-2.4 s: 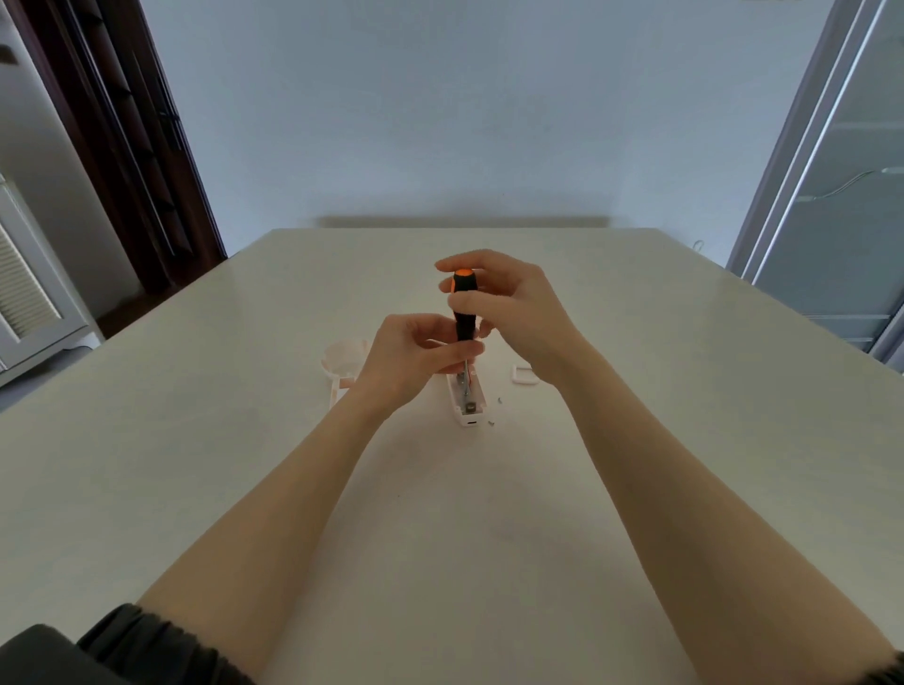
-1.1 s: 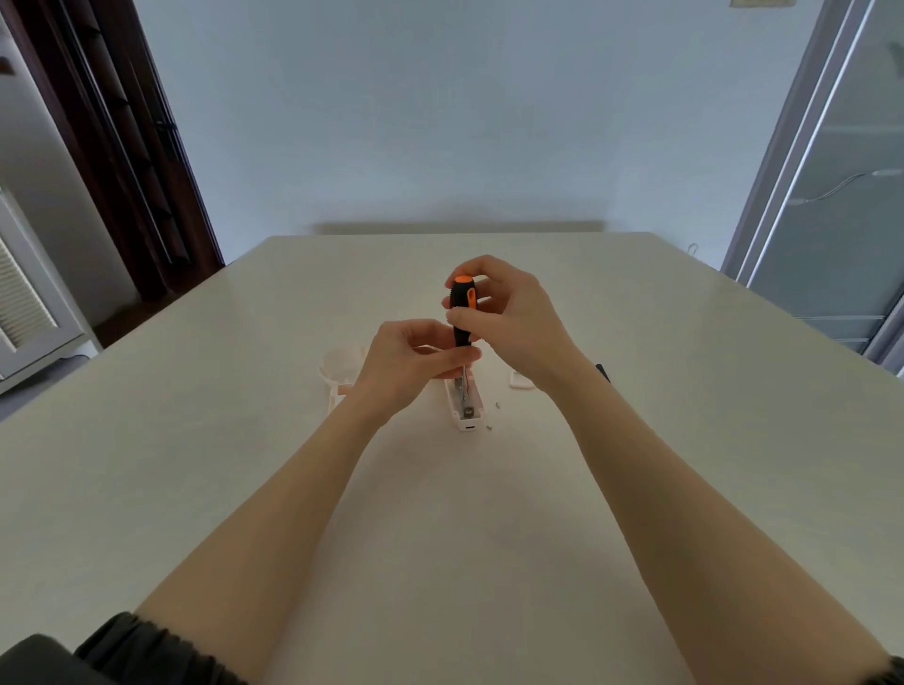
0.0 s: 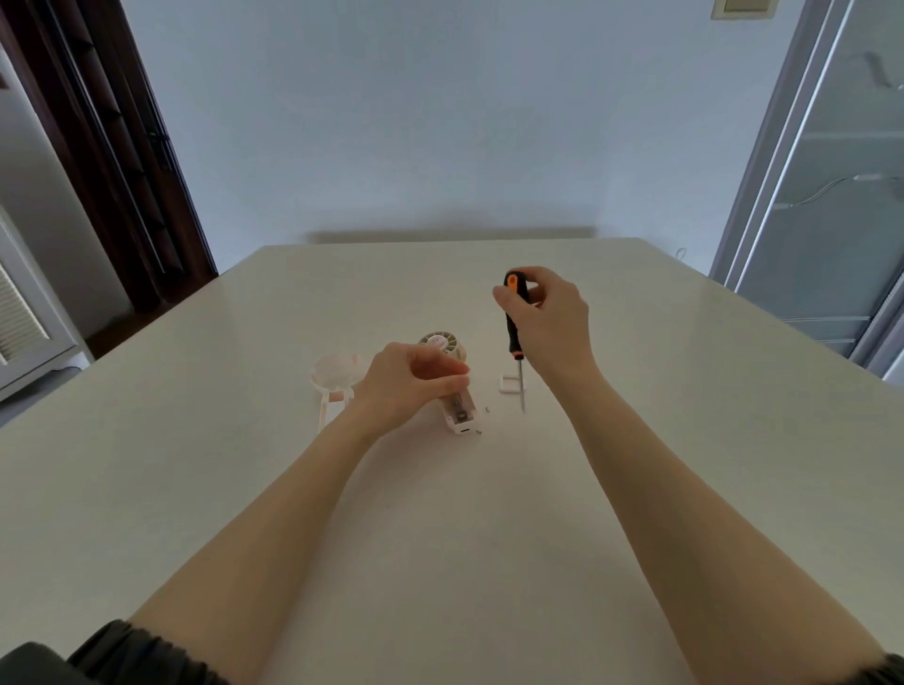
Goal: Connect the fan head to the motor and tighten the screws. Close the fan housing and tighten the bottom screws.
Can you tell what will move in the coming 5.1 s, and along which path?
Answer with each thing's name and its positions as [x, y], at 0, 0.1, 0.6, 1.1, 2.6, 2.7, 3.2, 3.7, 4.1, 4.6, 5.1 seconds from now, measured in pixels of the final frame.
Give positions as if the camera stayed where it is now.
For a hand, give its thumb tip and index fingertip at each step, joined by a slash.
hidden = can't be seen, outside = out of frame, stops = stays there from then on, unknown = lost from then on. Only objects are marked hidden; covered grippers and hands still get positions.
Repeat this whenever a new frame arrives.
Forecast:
black and orange screwdriver: [516, 340] [525, 366] [550, 400] hidden [542, 399] stops
pink fan housing cover: [335, 388] [335, 388] [335, 388] [335, 388] [349, 411] [354, 400] [437, 326] [457, 337] [445, 353] [443, 358] [447, 364]
left hand: [465, 380]/[467, 370] [464, 379]/[470, 368] [442, 360]/[437, 320] [453, 344]/[455, 319] [371, 371]/[360, 345] [385, 363]/[364, 333] [441, 273]/[408, 261] [443, 307]/[434, 294] [424, 318]/[434, 325] [420, 321]/[432, 339] [422, 332]/[433, 342]
right hand: [501, 286]/[505, 273] [500, 315]/[500, 305] [541, 373]/[541, 376] [494, 352]/[494, 354] [445, 357]/[448, 360] [442, 357]/[447, 359] [443, 317]/[424, 336] [449, 338]/[470, 350] [429, 351]/[440, 371] [437, 357]/[446, 373] [445, 360]/[459, 367]

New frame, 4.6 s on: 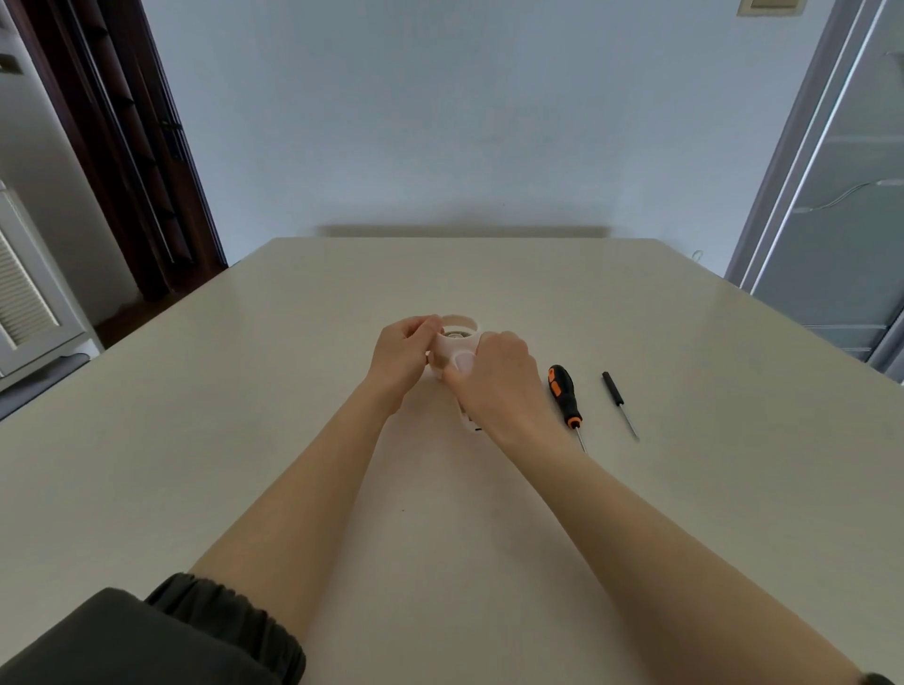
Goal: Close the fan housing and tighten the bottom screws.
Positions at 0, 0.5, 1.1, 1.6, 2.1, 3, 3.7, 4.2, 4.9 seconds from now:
pink handheld fan body with motor: [453, 383] [457, 377] [468, 377] [477, 378] [479, 377] [478, 377] [459, 358] stops
pink fan housing cover: [463, 359] [466, 365] [474, 364] [481, 365] [483, 363] [481, 361] [462, 335] stops
left hand: [437, 319]/[448, 338] [437, 330]/[449, 341] [451, 337]/[440, 335] [470, 343]/[454, 323] [468, 340]/[455, 322] [476, 349]/[452, 326] [456, 309]/[430, 297] [450, 299]/[426, 300] [418, 289]/[422, 310]
right hand: [454, 358]/[465, 374] [462, 360]/[476, 368] [486, 362]/[504, 373] [490, 363]/[497, 341] [495, 368]/[495, 347] [513, 393]/[489, 347] [476, 354]/[469, 335] [485, 339]/[469, 322] [484, 343]/[468, 321]

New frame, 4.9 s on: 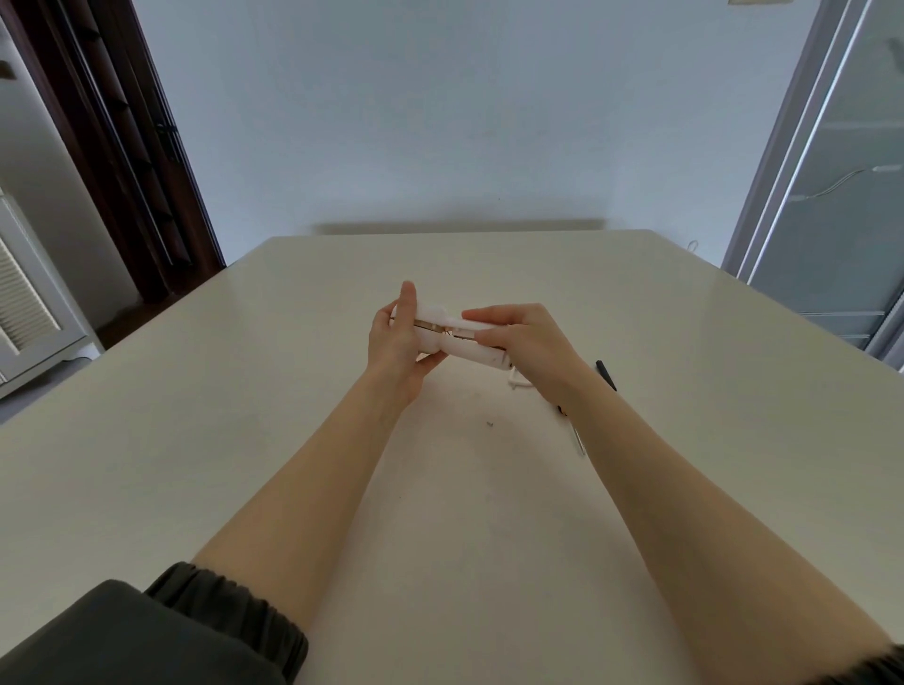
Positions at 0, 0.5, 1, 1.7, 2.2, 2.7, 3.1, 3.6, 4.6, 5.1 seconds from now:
pink handheld fan body with motor: [451, 343] [435, 337] [430, 336] [438, 348] [460, 356] [464, 350] [461, 365] [464, 364] [462, 361] [471, 355]
pink fan housing cover: [453, 322] [437, 317] [432, 316] [441, 334] [467, 349] [472, 346] [473, 362] [476, 361] [475, 357] [479, 354]
left hand: [411, 282]/[417, 303] [386, 282]/[402, 302] [382, 278]/[396, 295] [417, 311]/[413, 308] [447, 309]/[442, 290] [440, 284]/[458, 299] [451, 297]/[457, 303] [441, 294]/[462, 304] [478, 289]/[475, 306] [462, 291]/[472, 296]
right hand: [477, 334]/[461, 312] [488, 324]/[464, 313] [480, 324]/[465, 312] [477, 353]/[469, 335] [458, 346]/[456, 370] [468, 343]/[449, 365] [461, 314]/[470, 303] [462, 316]/[461, 302] [460, 309]/[454, 301] [459, 313]/[454, 341]

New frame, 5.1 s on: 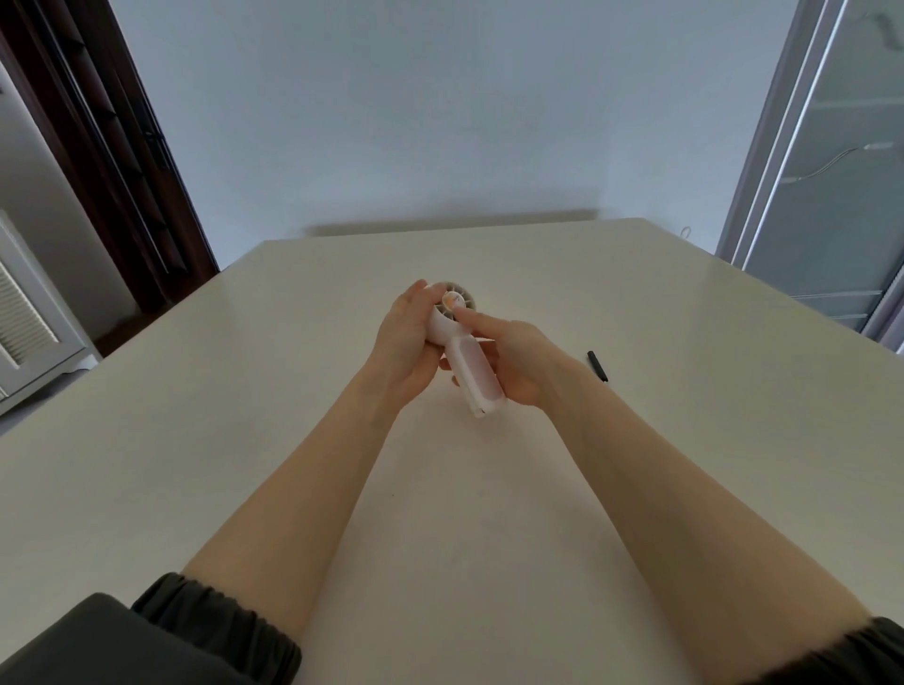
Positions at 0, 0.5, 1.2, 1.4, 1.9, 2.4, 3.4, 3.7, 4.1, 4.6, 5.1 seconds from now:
pink handheld fan body with motor: [460, 350] [469, 351] [448, 312] [443, 311] [422, 317] [423, 305] [411, 311] [413, 317] [401, 317] [406, 318] [429, 323]
pink fan housing cover: [469, 349] [473, 351] [452, 309] [447, 306] [424, 304] [429, 295] [415, 301] [417, 307] [405, 307] [410, 308] [434, 313]
small pink U-shaped bracket: hidden hidden hidden hidden [511, 374] [511, 374] [510, 374] [505, 345] [471, 326] [468, 329] [479, 323]
left hand: [449, 287]/[460, 292] [453, 293]/[454, 305] [448, 288]/[454, 306] [450, 302]/[442, 305] [443, 300]/[426, 302] [442, 295]/[404, 294] [429, 298]/[402, 307] [430, 300]/[405, 312] [420, 300]/[395, 313] [427, 302]/[396, 316] [452, 315]/[384, 305]
right hand: [447, 309]/[443, 337] [449, 320]/[469, 326] [467, 308]/[455, 325] [475, 299]/[461, 322] [457, 321]/[455, 323] [461, 317]/[457, 333] [515, 360]/[518, 359] [512, 346]/[516, 350] [485, 322]/[483, 326] [466, 316]/[467, 319] [473, 318]/[476, 324]

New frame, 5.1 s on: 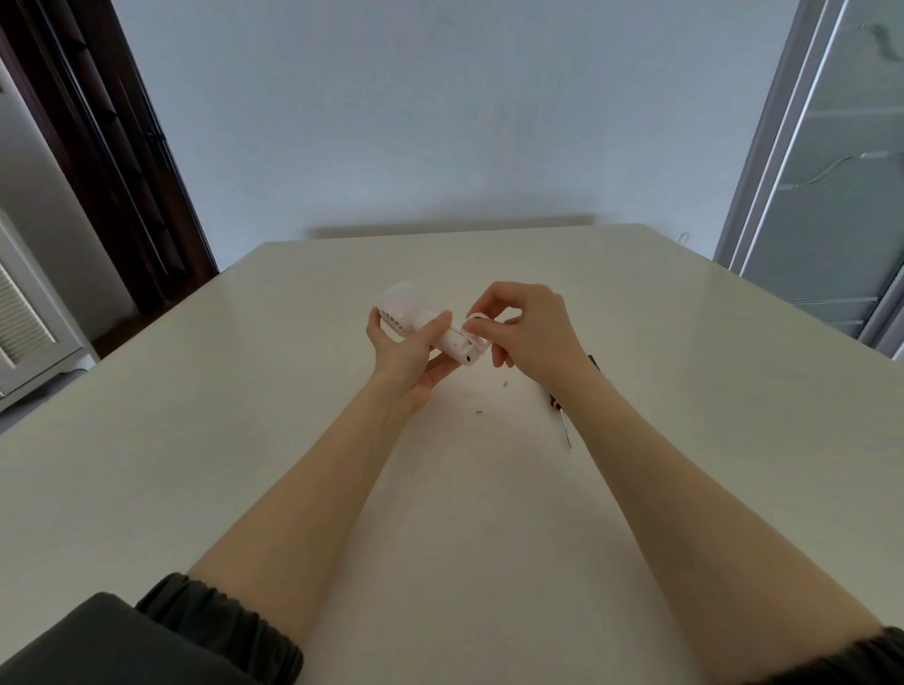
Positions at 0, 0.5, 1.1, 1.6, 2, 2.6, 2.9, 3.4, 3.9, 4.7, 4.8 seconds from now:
pink handheld fan body with motor: [429, 326] [426, 328] [425, 331] [422, 320] [430, 324] [426, 310] [421, 302] [431, 303] [434, 333] [453, 341] [452, 340]
pink fan housing cover: [434, 316] [430, 319] [426, 317] [423, 311] [431, 313] [431, 301] [428, 294] [425, 310] [445, 332] [454, 330] [455, 330]
small pink U-shaped bracket: [479, 326] [473, 335] [469, 327] [462, 333] [462, 335] [472, 326] [479, 323] [468, 350] [453, 373] [461, 394] [461, 393]
left hand: [452, 318]/[384, 308] [446, 320]/[387, 313] [440, 312]/[418, 322] [433, 308]/[412, 308] [439, 314]/[443, 316] [437, 297]/[445, 303] [438, 296]/[451, 302] [448, 311]/[456, 318] [440, 343]/[438, 347] [459, 353]/[426, 333] [457, 354]/[425, 333]
right hand: [473, 322]/[476, 327] [475, 326]/[481, 335] [464, 316]/[467, 327] [447, 348]/[461, 338] [453, 345]/[455, 309] [455, 324]/[472, 322] [452, 317]/[472, 323] [456, 326]/[457, 340] [489, 343]/[500, 368] [518, 371]/[513, 367] [521, 371]/[515, 368]

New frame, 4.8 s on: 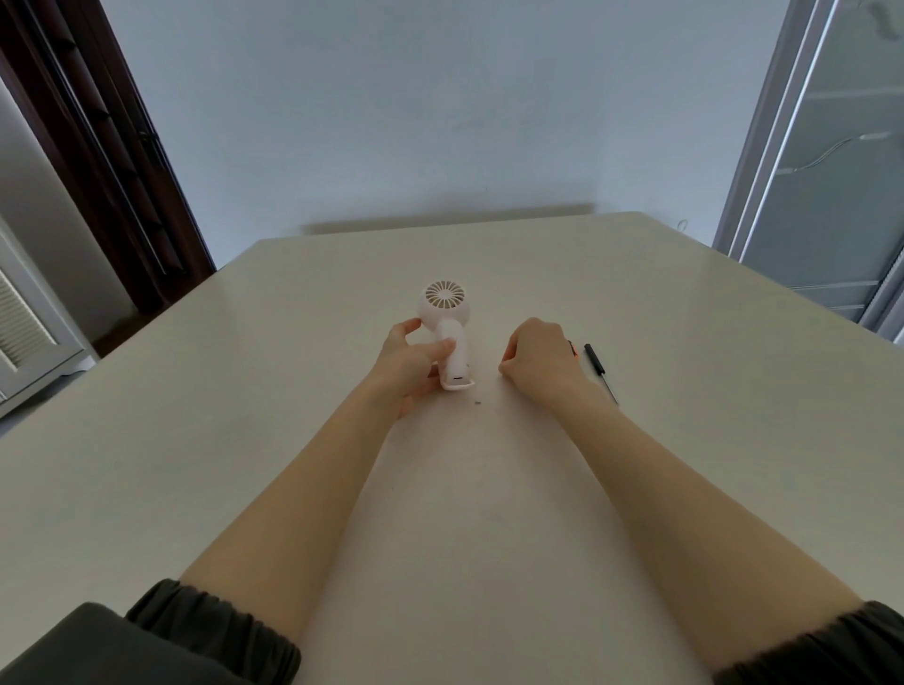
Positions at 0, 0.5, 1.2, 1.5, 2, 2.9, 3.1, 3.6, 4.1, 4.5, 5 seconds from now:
black and orange screwdriver: [573, 350] [573, 350] [573, 350] [573, 350] [573, 350] [526, 335] [525, 317] [530, 311] [528, 312] stops
pink handheld fan body with motor: [449, 332] [446, 324] [442, 315] [445, 316] [440, 316] [438, 318] [434, 317] [429, 316] [428, 317] [424, 318] [420, 317]
pink fan housing cover: [452, 321] [458, 320] [457, 310] [461, 310] [456, 311] [454, 312] [450, 312] [445, 309] [442, 311] [440, 312] [434, 310]
tiny metal screw: [501, 373] [479, 345] [479, 328] [476, 326] [477, 329] [474, 327] [470, 326] [466, 320] [464, 323] stops
left hand: [454, 345]/[423, 325] [447, 338]/[444, 284] [478, 324]/[475, 329] [479, 322]/[477, 328] [479, 328]/[475, 331] [474, 327]/[471, 330] [471, 325]/[467, 329] [468, 324]/[463, 324] [466, 325]/[463, 326] stops
right hand: [519, 361]/[512, 359] [481, 341]/[481, 344] [480, 328]/[480, 328] [480, 322]/[478, 324] [553, 347]/[559, 332] [546, 313]/[546, 322] [559, 309]/[555, 309] [570, 300]/[571, 297] [568, 299]/[570, 297] [566, 296]/[568, 294] [555, 282]/[564, 290]

